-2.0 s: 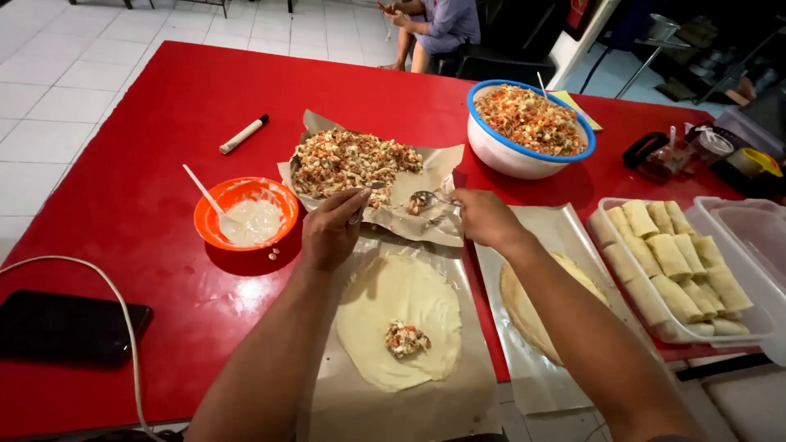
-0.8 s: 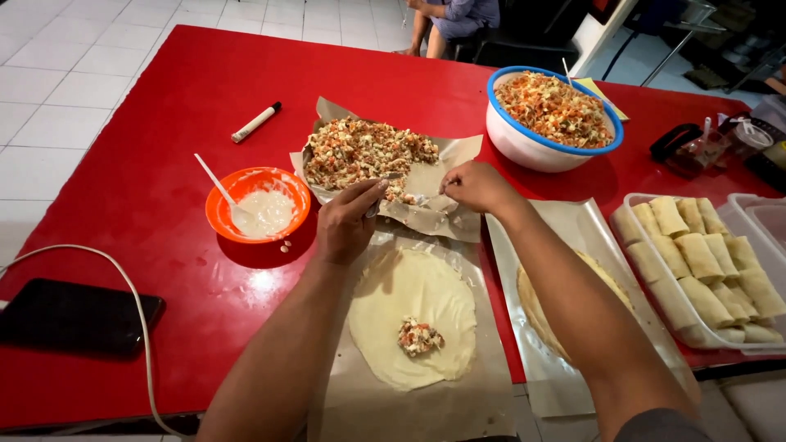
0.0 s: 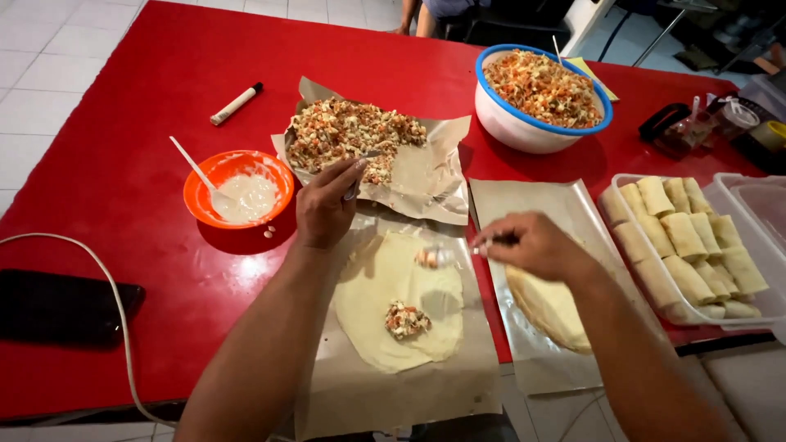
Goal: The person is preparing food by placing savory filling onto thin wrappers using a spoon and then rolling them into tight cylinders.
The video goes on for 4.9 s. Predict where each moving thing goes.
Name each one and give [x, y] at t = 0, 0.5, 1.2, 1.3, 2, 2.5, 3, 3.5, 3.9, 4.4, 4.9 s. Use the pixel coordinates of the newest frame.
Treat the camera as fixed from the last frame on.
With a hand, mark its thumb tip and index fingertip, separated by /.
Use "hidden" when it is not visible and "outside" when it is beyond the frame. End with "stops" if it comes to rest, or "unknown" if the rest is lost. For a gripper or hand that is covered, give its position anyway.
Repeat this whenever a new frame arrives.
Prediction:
metal spoon: [457, 254] [446, 321] [452, 315] [450, 317] [463, 308] [473, 297] [465, 327] [511, 325] [496, 333] [479, 334] [457, 313]
metal spoon: [362, 162] [361, 163] [361, 165] [361, 165] [361, 164] [359, 152] [343, 378] [388, 420] outside [417, 400] [422, 387]
left hand: [354, 177]/[365, 162] [357, 176]/[362, 162] [357, 178]/[361, 165] [357, 178]/[361, 164] [356, 178]/[361, 164] [352, 163]/[351, 154] [336, 414]/[334, 413] outside outside [416, 419]/[410, 417] [429, 410]/[428, 404]
right hand: [481, 260]/[474, 247] [477, 348]/[468, 333] [482, 340]/[470, 325] [480, 340]/[467, 327] [493, 329]/[480, 321] [507, 317]/[490, 307] [501, 336]/[487, 338] [561, 362]/[535, 348] [535, 359]/[509, 351] [509, 353]/[490, 349] [500, 333]/[485, 327]

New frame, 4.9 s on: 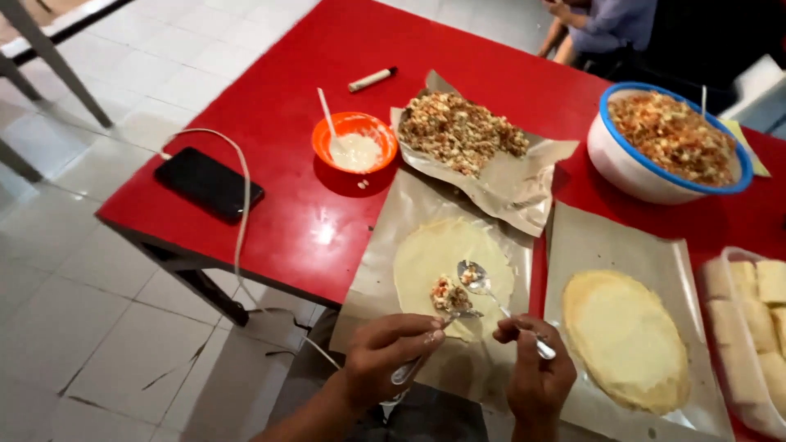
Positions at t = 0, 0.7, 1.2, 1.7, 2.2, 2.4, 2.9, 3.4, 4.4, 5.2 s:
metal spoon: [494, 298] [485, 325] [524, 323] [491, 304] [471, 293] [484, 298] [502, 307] [477, 308] [470, 331] [470, 328]
metal spoon: [440, 325] [457, 317] [451, 306] [443, 306] [404, 267] [410, 276] [417, 274] [417, 275] [421, 260] [444, 278]
left hand: [439, 347]/[440, 338] [447, 349]/[460, 338] [447, 338]/[452, 331] [428, 340]/[437, 327] [399, 287]/[401, 274] [402, 294]/[406, 280] [412, 291]/[418, 278] [411, 293]/[417, 278] [413, 274]/[419, 269] [439, 288]/[448, 284]
right hand: [529, 330]/[516, 321] [525, 347]/[507, 343] [575, 361]/[562, 344] [534, 341]/[521, 328] [496, 315]/[487, 305] [517, 324]/[504, 313] [541, 338]/[526, 323] [515, 337]/[498, 326] [513, 366]/[499, 357] [510, 358]/[496, 349]

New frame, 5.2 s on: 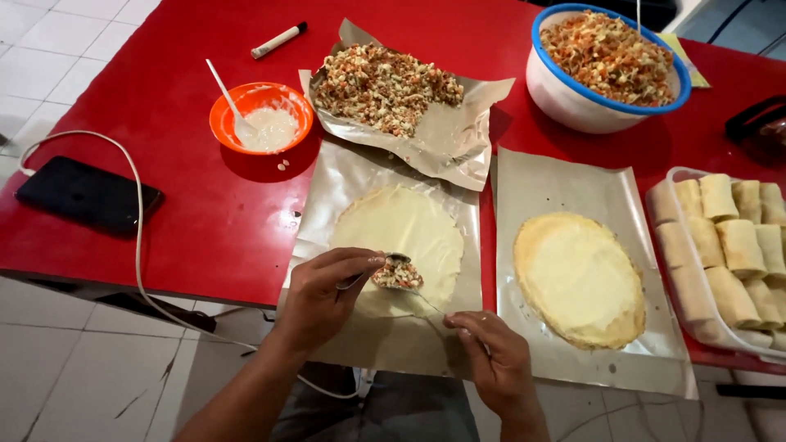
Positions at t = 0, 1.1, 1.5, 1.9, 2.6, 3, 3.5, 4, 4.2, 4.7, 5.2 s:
metal spoon: [425, 301] [449, 143] [443, 132] stops
metal spoon: [381, 258] [389, 124] [383, 129] stops
thin pale yellow wrapper: [398, 249] [398, 249] [398, 249] [395, 261] [388, 259] [383, 258] [385, 253] [379, 246] [380, 243] [386, 241] [396, 249]
left hand: [375, 271]/[383, 265] [376, 146]/[394, 138] [468, 258]/[487, 266] [444, 266]/[452, 283] [428, 251]/[429, 259] [397, 251]/[397, 255] [385, 245]/[401, 246] [326, 241]/[344, 246] [321, 248]/[341, 252] [330, 254]/[341, 254] [375, 235]/[383, 240]
right hand: [463, 329]/[449, 322] [484, 172]/[464, 127] [519, 325]/[489, 299] [484, 349]/[467, 325] [410, 324]/[413, 287] [387, 320]/[385, 281] [388, 376]/[380, 352] [353, 314]/[359, 303] [351, 295]/[354, 288] [358, 289]/[358, 281] [380, 307]/[376, 283]

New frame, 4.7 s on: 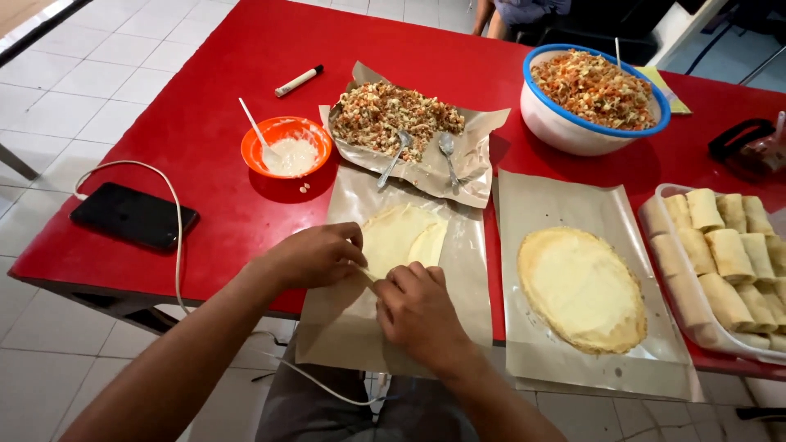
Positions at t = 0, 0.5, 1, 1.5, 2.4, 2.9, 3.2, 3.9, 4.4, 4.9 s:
thin pale yellow wrapper: [402, 255] [411, 262] [418, 279] [421, 278] [414, 265] [414, 264] [414, 263] [412, 264] [411, 260] [413, 280]
left hand: [350, 268]/[360, 269] [392, 249]/[399, 255] [413, 261]/[423, 270] [416, 265]/[459, 267] [373, 163]/[380, 140] [374, 163]/[382, 140] [381, 172]/[392, 152] [389, 211]/[408, 211] [392, 203]/[406, 191] [395, 190]/[390, 187]
right hand: [377, 298]/[377, 292] [399, 315]/[394, 292] [404, 321]/[400, 307] [399, 326]/[395, 311] [422, 247]/[426, 243] [427, 242]/[430, 239] [431, 242]/[433, 238] [452, 248]/[435, 239] [441, 211]/[422, 186] [318, 149]/[297, 154]

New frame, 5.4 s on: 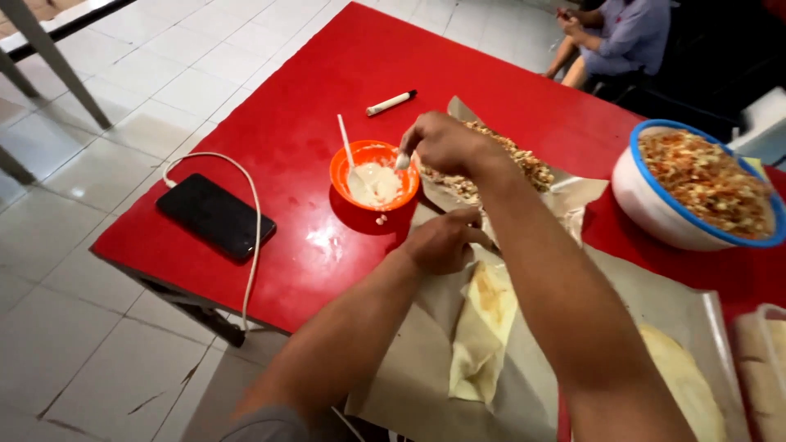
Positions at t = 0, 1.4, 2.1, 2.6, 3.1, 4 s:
left hand: [473, 246]/[492, 249] [440, 178]/[444, 151] [476, 219]/[485, 199] [492, 262]/[486, 257] [497, 275]/[490, 256] [477, 210]/[480, 196]
right hand: [434, 155]/[402, 170] [553, 290]/[519, 278] [523, 255]/[494, 230] [423, 227]/[405, 229] [397, 236]/[367, 228] [542, 282]/[500, 266]

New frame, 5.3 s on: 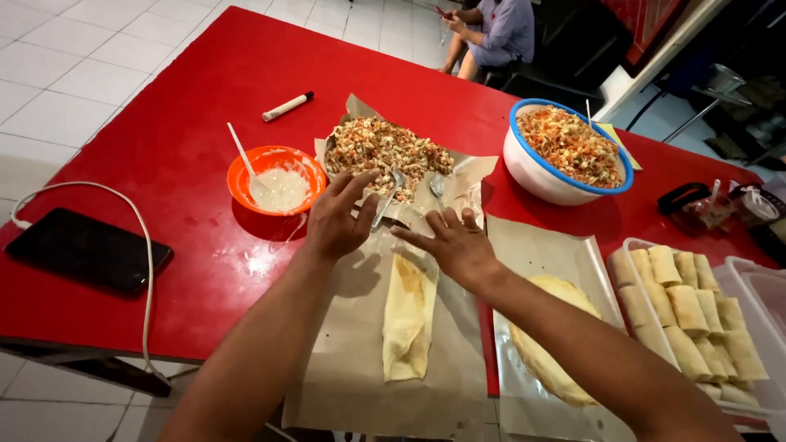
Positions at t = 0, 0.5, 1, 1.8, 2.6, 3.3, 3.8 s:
left hand: [376, 195]/[378, 174] [376, 194]/[378, 172] [367, 189]/[371, 166] [321, 264]/[276, 229] [312, 268]/[298, 218] [293, 230]/[296, 219] [314, 263]/[335, 216]
right hand: [436, 243]/[392, 236] [445, 253]/[402, 234] [479, 287]/[452, 254] [476, 400]/[472, 358] [493, 438]/[483, 396] outside/[505, 409] outside/[494, 410]

